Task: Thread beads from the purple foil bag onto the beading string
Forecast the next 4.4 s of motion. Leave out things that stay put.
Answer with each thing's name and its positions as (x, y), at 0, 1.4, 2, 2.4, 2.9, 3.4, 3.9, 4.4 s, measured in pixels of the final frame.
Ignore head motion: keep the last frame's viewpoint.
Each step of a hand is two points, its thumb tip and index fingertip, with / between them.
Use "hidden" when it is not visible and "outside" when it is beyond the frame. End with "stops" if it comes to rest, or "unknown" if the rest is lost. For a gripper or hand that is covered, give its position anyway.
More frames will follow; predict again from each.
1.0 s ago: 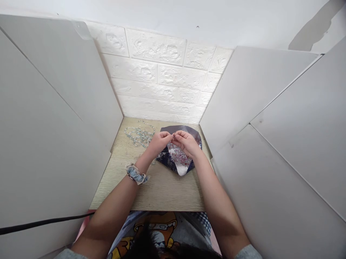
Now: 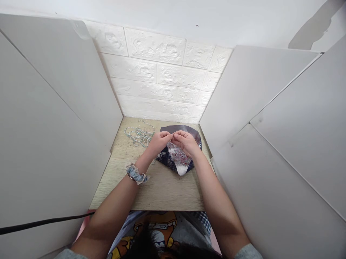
clear beading string: (173, 136) (173, 136) (174, 136) (175, 136) (177, 135) (177, 137) (183, 131) (175, 130)
left hand: (173, 136)/(170, 142) (175, 135)/(172, 143) (175, 136)/(175, 140) (174, 138)/(176, 139) (174, 139)/(172, 145) (175, 142)/(172, 150) (166, 137)/(166, 145) (160, 131)/(158, 140)
right hand: (174, 136)/(175, 136) (173, 136)/(173, 139) (176, 137)/(174, 139) (177, 135)/(175, 138) (182, 130)/(181, 134) (183, 130)/(183, 134) (207, 122)/(205, 125) (190, 125)/(189, 128)

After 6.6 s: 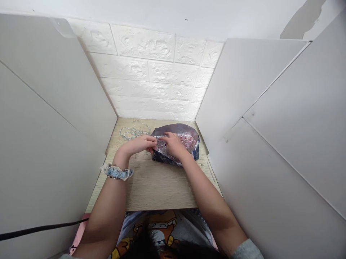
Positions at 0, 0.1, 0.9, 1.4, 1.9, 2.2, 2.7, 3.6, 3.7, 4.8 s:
clear beading string: (156, 142) (157, 142) (156, 143) (156, 142) (156, 142) (155, 142) (156, 142) (156, 142) (156, 142) (166, 133)
left hand: (159, 146)/(155, 149) (159, 146)/(155, 149) (158, 146)/(156, 150) (159, 146)/(156, 150) (158, 145)/(156, 149) (157, 147)/(155, 150) (157, 146)/(155, 150) (157, 147)/(156, 150) (157, 147)/(156, 150) (169, 134)/(170, 141)
right hand: (168, 143)/(159, 140) (165, 145)/(157, 142) (162, 147)/(155, 144) (156, 148)/(156, 149) (162, 147)/(160, 149) (167, 145)/(163, 145) (165, 146)/(163, 147) (163, 151)/(162, 152) (163, 150)/(161, 152) (169, 131)/(168, 132)

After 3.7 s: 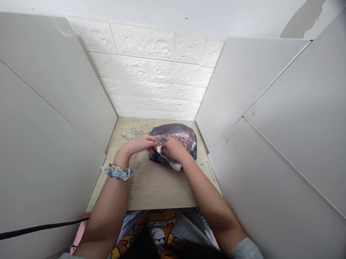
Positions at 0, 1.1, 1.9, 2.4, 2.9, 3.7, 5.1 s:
clear beading string: (156, 142) (166, 133) (167, 133) (167, 132) (167, 132) (166, 134) (175, 129)
left hand: (157, 146)/(156, 150) (169, 134)/(170, 140) (170, 132)/(169, 140) (170, 131)/(169, 139) (170, 131)/(169, 138) (168, 132)/(168, 139) (162, 134)/(159, 141)
right hand: (163, 150)/(162, 152) (169, 130)/(168, 132) (170, 131)/(167, 132) (169, 130)/(165, 132) (169, 130)/(165, 133) (168, 134)/(165, 135) (197, 121)/(195, 123)

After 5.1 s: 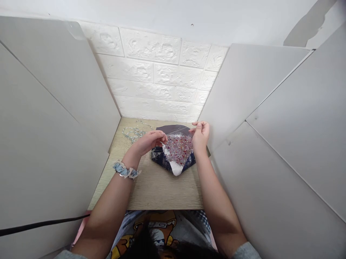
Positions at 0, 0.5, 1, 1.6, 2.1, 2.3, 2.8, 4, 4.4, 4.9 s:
clear beading string: (178, 130) (168, 131) (163, 132) (156, 127) (158, 128) (159, 127) (162, 131) (166, 134) stops
left hand: (166, 135)/(162, 142) (162, 129)/(163, 134) (164, 132)/(164, 138) (155, 124)/(157, 128) (157, 126)/(159, 129) (158, 127)/(160, 130) (158, 135)/(159, 140) (165, 134)/(167, 140) (169, 134)/(171, 139) (170, 134)/(165, 142)
right hand: (200, 123)/(197, 125) (176, 130)/(173, 130) (167, 142)/(164, 142) (164, 141)/(162, 141) (164, 141)/(162, 143) (164, 141)/(162, 143) (167, 144)/(165, 145) (175, 129)/(173, 132) (173, 131)/(171, 132) (172, 131)/(169, 131)

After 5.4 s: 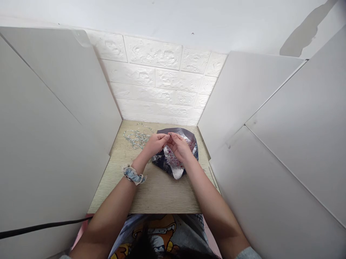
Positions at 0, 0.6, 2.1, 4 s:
clear beading string: (169, 136) (169, 136) (168, 135) (161, 131)
left hand: (171, 136)/(164, 145) (171, 136)/(165, 145) (170, 135)/(165, 145) (162, 130)/(162, 135)
right hand: (172, 134)/(170, 134) (173, 134)/(170, 134) (171, 135)/(168, 135) (166, 146)/(163, 144)

